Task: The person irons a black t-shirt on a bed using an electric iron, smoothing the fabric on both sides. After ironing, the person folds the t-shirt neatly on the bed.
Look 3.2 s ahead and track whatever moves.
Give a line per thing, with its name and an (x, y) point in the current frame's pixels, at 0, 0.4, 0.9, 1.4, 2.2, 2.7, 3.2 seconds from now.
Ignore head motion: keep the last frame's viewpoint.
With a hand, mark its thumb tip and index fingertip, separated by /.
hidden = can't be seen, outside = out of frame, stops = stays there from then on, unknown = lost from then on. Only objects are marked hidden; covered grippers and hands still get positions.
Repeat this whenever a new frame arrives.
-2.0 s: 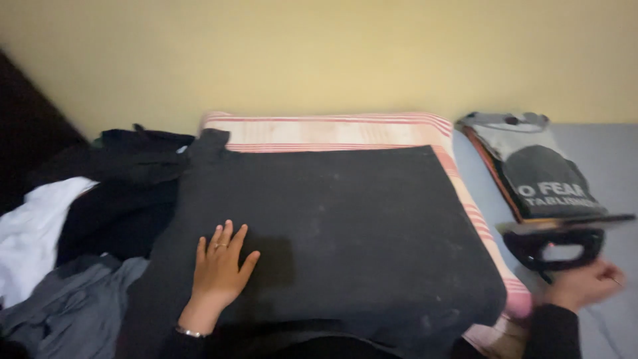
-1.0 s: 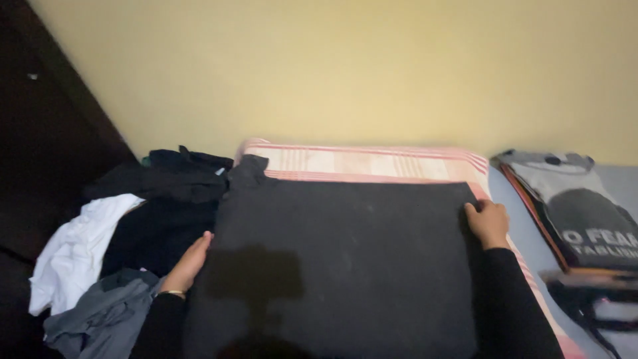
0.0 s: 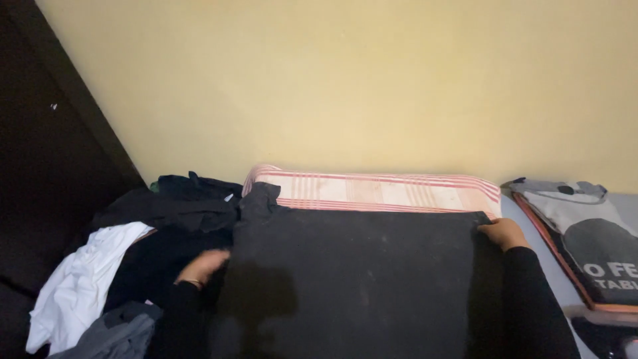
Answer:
black t-shirt: (359, 284) (336, 293) (362, 265) (361, 237) (350, 231) stops
black electric iron: (610, 334) (610, 334) (610, 334) (610, 334) (610, 334) (610, 334) (634, 313)
left hand: (228, 253)/(230, 259) (162, 212)/(161, 208) (169, 115)/(159, 109) (220, 112)/(216, 105) (250, 186)/(245, 175) unknown
right hand: (478, 227)/(486, 229) (502, 202)/(514, 203) (574, 156)/(598, 143) (522, 147)/(523, 146) (478, 204)/(478, 199) (628, 345)/outside outside

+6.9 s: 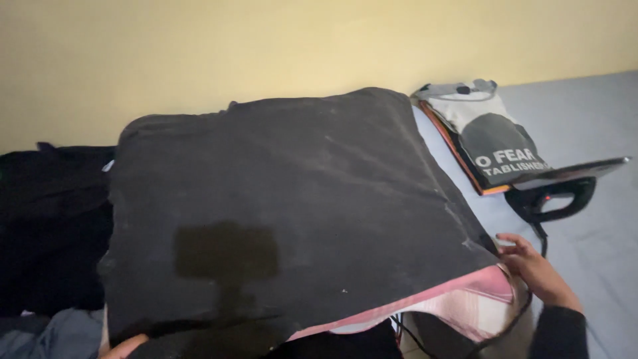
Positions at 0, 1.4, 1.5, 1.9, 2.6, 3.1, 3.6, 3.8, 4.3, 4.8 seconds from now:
black t-shirt: (289, 214) (273, 166) (267, 168) (270, 168) (268, 166) (284, 167) (288, 175) stops
left hand: outside/(112, 351) (95, 223)/(108, 225) (93, 213)/(104, 227) (113, 214)/(112, 230) (107, 216)/(109, 233) (99, 212)/(105, 212) (90, 282)/(97, 281) (80, 275)/(100, 282) (106, 282)/(106, 278) (105, 281)/(112, 287)
right hand: (504, 259)/(499, 239) (444, 173)/(448, 186) (450, 185)/(444, 180) (440, 176)/(443, 179) (442, 173)/(437, 162) (466, 152)/(463, 151) (501, 186)/(502, 182) (488, 187)/(486, 190) (485, 188)/(483, 190) (485, 215)/(486, 189)

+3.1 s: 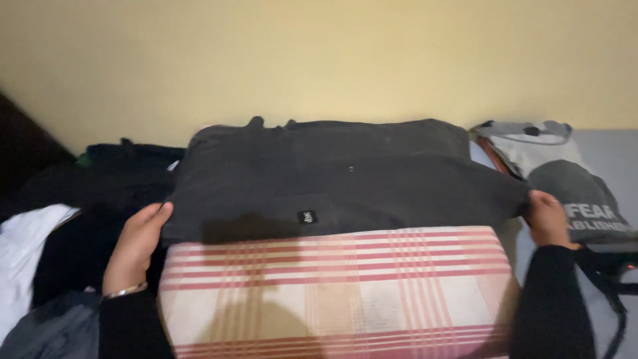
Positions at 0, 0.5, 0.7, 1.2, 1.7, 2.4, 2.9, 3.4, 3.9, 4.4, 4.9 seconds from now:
black t-shirt: (334, 184) (334, 193) (334, 196) (334, 201) (333, 197) (330, 214) (334, 235) (332, 230) (338, 224) (333, 231) (336, 232)
left hand: (169, 206)/(173, 206) (151, 268)/(155, 268) (145, 260)/(158, 269) (163, 270)/(163, 266) (163, 269)/(166, 275) (129, 279)/(128, 287) (178, 275)/(165, 291) (307, 247)/(308, 230) (362, 237)/(347, 234) (245, 255)/(233, 241) (145, 322)/(141, 317)
right hand: (529, 194)/(526, 192) (566, 236)/(568, 232) (549, 235)/(546, 238) (546, 235)/(543, 236) (544, 266)/(548, 237) (587, 257)/(579, 258) (545, 260)/(535, 250) (518, 250)/(520, 250) (540, 229)/(544, 228) (540, 272)/(545, 297) (552, 298)/(556, 305)

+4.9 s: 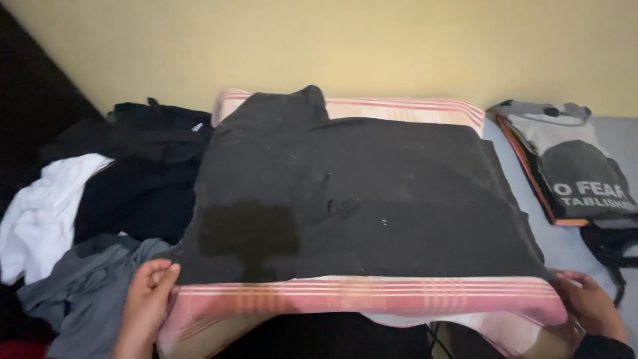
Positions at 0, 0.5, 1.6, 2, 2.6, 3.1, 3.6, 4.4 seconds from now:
left hand: (175, 268)/(170, 264) (184, 235)/(179, 232) (263, 145)/(260, 136) (173, 216)/(183, 218) (225, 194)/(231, 188) (192, 216)/(191, 233) (200, 205)/(194, 215) (266, 268)/(260, 235)
right hand: (556, 274)/(559, 281) (516, 214)/(518, 215) (331, 165)/(332, 150) (358, 201)/(350, 194) (339, 209)/(332, 197) (348, 199)/(345, 193) (346, 197)/(343, 194) (352, 212)/(350, 189)

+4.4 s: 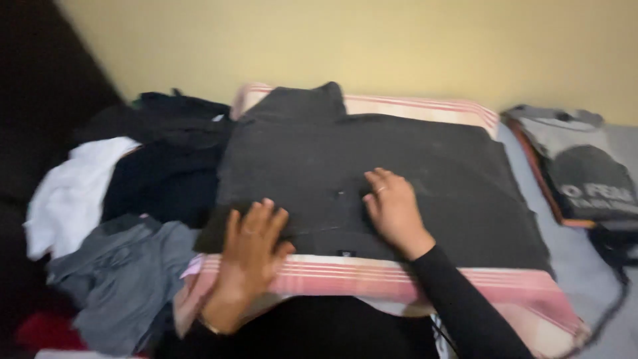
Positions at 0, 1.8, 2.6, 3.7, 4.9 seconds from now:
black t-shirt: (371, 189) (357, 191) (352, 193) (367, 189) (367, 189)
left hand: (286, 244)/(281, 213) (179, 252)/(179, 232) (213, 192)/(201, 208) (308, 231)/(290, 201) (253, 130)/(238, 119)
right hand: (367, 197)/(367, 175) (557, 249)/(551, 249) (530, 202)/(543, 204) (398, 237)/(403, 205) (467, 140)/(472, 132)

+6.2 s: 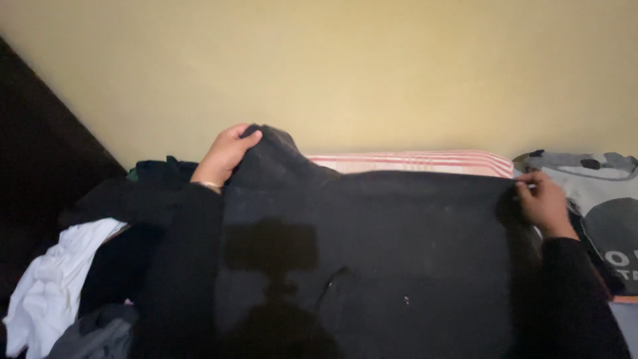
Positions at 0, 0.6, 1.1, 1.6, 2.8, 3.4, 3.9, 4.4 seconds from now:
black t-shirt: (371, 261) (382, 294) (375, 306) (357, 303) (362, 292) (363, 289) (363, 288) (379, 300)
left hand: (259, 135)/(263, 136) (170, 283)/(179, 277) (208, 239)/(220, 224) (206, 238)/(199, 266) (208, 222)/(202, 239) (200, 218)/(199, 224) (198, 219)/(196, 225) (204, 225)/(206, 223)
right hand: (521, 187)/(521, 184) (575, 297)/(570, 298) (569, 289)/(573, 288) (578, 310)/(572, 283) (572, 249)/(572, 271) (568, 256)/(566, 266) (573, 256)/(579, 262) (574, 257)/(580, 263)

